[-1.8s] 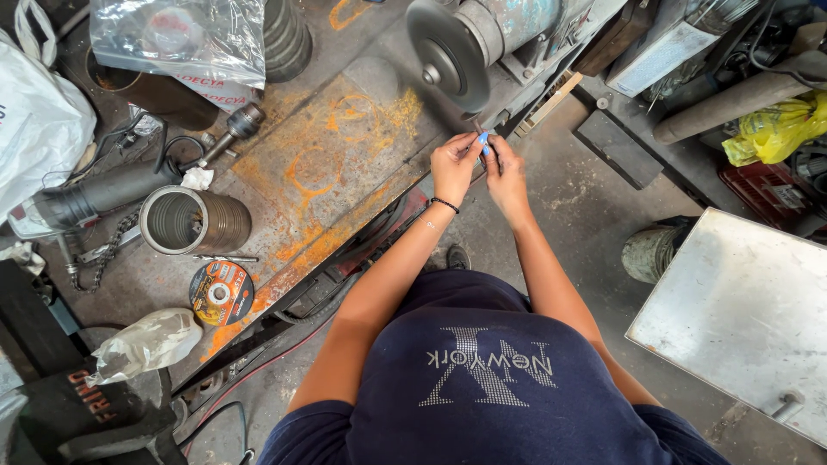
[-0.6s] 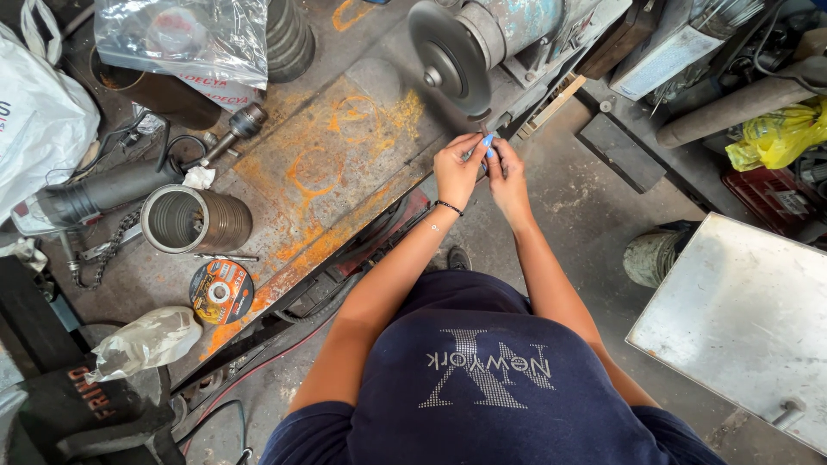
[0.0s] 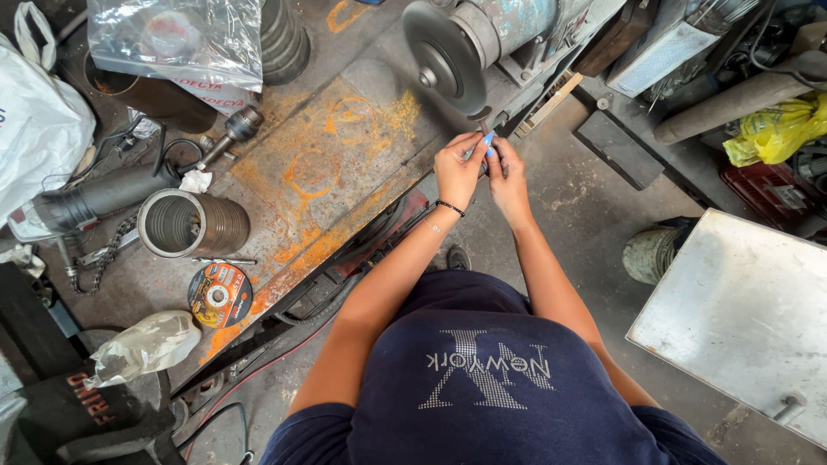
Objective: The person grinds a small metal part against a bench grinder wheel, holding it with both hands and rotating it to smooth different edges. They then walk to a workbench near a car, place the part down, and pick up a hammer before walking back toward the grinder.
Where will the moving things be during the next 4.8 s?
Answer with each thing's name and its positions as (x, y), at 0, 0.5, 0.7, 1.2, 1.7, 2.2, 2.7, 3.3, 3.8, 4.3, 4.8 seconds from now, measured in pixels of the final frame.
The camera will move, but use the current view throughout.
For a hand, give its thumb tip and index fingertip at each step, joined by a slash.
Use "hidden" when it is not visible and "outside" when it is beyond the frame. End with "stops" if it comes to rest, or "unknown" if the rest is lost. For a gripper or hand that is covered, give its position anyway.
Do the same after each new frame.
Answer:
small metal engine valve: (486, 130) (489, 129) (488, 130) (492, 133) (504, 154) (492, 154) (481, 132) (474, 118) (476, 114) (471, 119) (478, 114)
left hand: (490, 138)/(488, 131) (492, 135)/(490, 128) (490, 136)/(488, 130) (486, 144)/(486, 137) (490, 163)/(494, 155) (474, 154)/(475, 156) (457, 144)/(457, 140) (455, 132)/(446, 136) (459, 132)/(451, 138) (452, 134)/(448, 142) (460, 129)/(455, 141)
right hand: (483, 148)/(477, 142) (489, 145)/(480, 140) (487, 145)/(482, 139) (486, 174)/(483, 158) (497, 177)/(495, 159) (504, 172)/(511, 133) (502, 138)/(506, 104) (493, 119)/(509, 105) (500, 111)/(503, 110) (496, 113)/(497, 115) (507, 106)/(508, 109)

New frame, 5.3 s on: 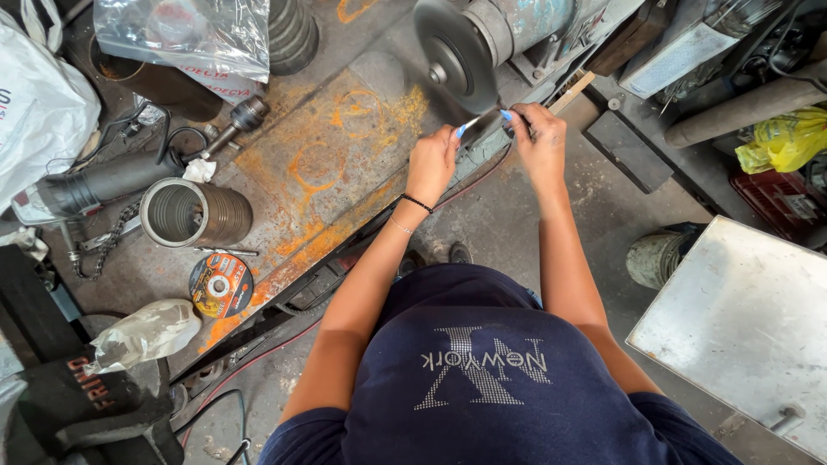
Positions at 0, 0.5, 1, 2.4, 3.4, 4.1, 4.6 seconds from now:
left hand: (458, 131)/(456, 145) (453, 135)/(451, 148) (462, 130)/(462, 123) (463, 126)/(460, 123) (454, 130)/(455, 126) (471, 126)/(467, 119) (465, 126)/(460, 120)

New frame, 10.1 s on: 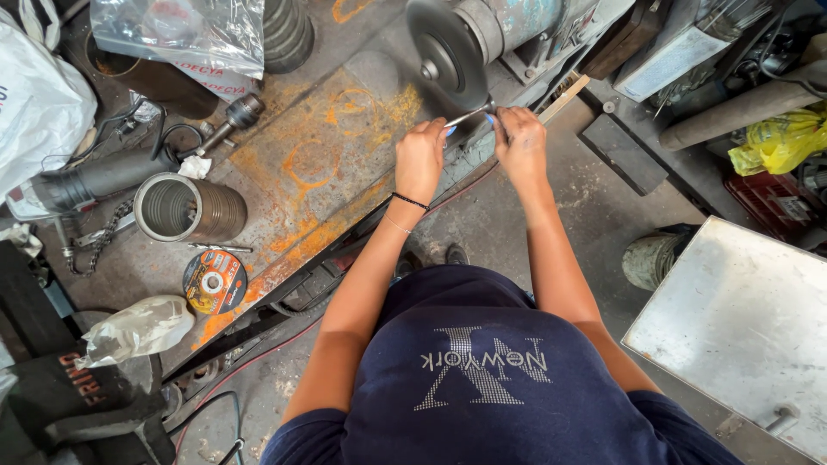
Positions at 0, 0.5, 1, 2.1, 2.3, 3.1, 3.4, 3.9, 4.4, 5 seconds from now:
small metal engine valve: (469, 115) (487, 128) (524, 150) (575, 173) (618, 253) outside outside outside outside outside
left hand: (445, 127)/(446, 120) (464, 146)/(464, 140) (503, 165)/(502, 159) (546, 176)/(546, 175) (594, 244)/(593, 243) outside outside outside outside outside
right hand: (489, 117)/(493, 119) (549, 106)/(548, 98) (565, 49)/(565, 56) (604, 185)/(614, 161) (636, 275)/(656, 255) outside outside outside outside outside

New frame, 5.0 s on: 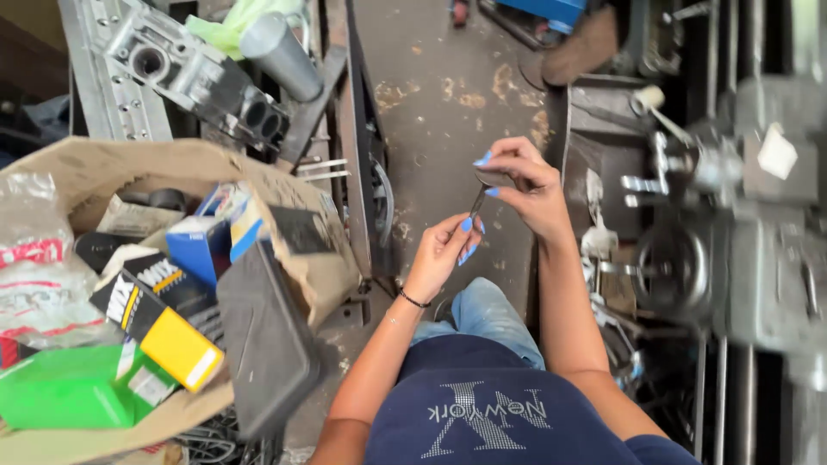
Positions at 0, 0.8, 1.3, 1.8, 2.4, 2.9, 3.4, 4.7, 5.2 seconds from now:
small metal engine valve: (479, 200) outside outside outside outside outside outside outside outside
left hand: (469, 221)/(482, 225) outside outside outside outside outside outside outside outside
right hand: (481, 191)/(483, 165) outside outside outside outside outside outside outside outside

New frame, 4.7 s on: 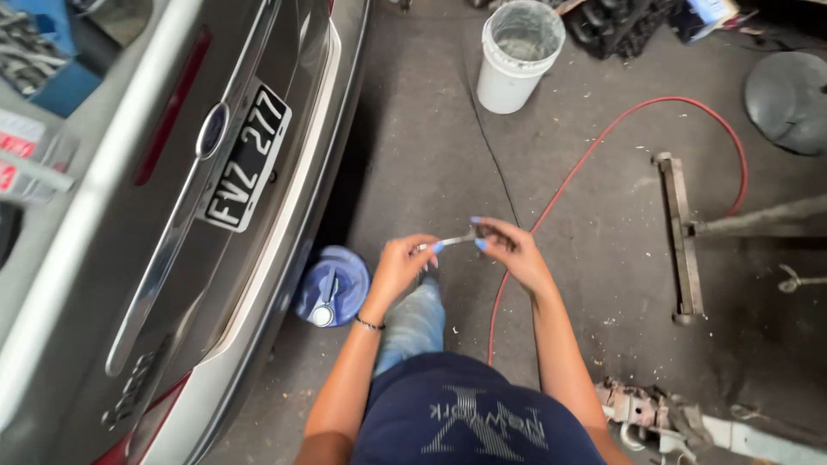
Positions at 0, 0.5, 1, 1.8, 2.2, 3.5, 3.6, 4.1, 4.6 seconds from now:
small metal engine valve: (455, 240) (478, 13) outside outside outside outside outside outside outside
left hand: (436, 251)/(439, 242) (460, 8)/(464, 2) outside outside outside outside outside outside outside
right hand: (478, 246)/(480, 218) (493, 30)/(496, 8) outside outside outside outside outside outside outside

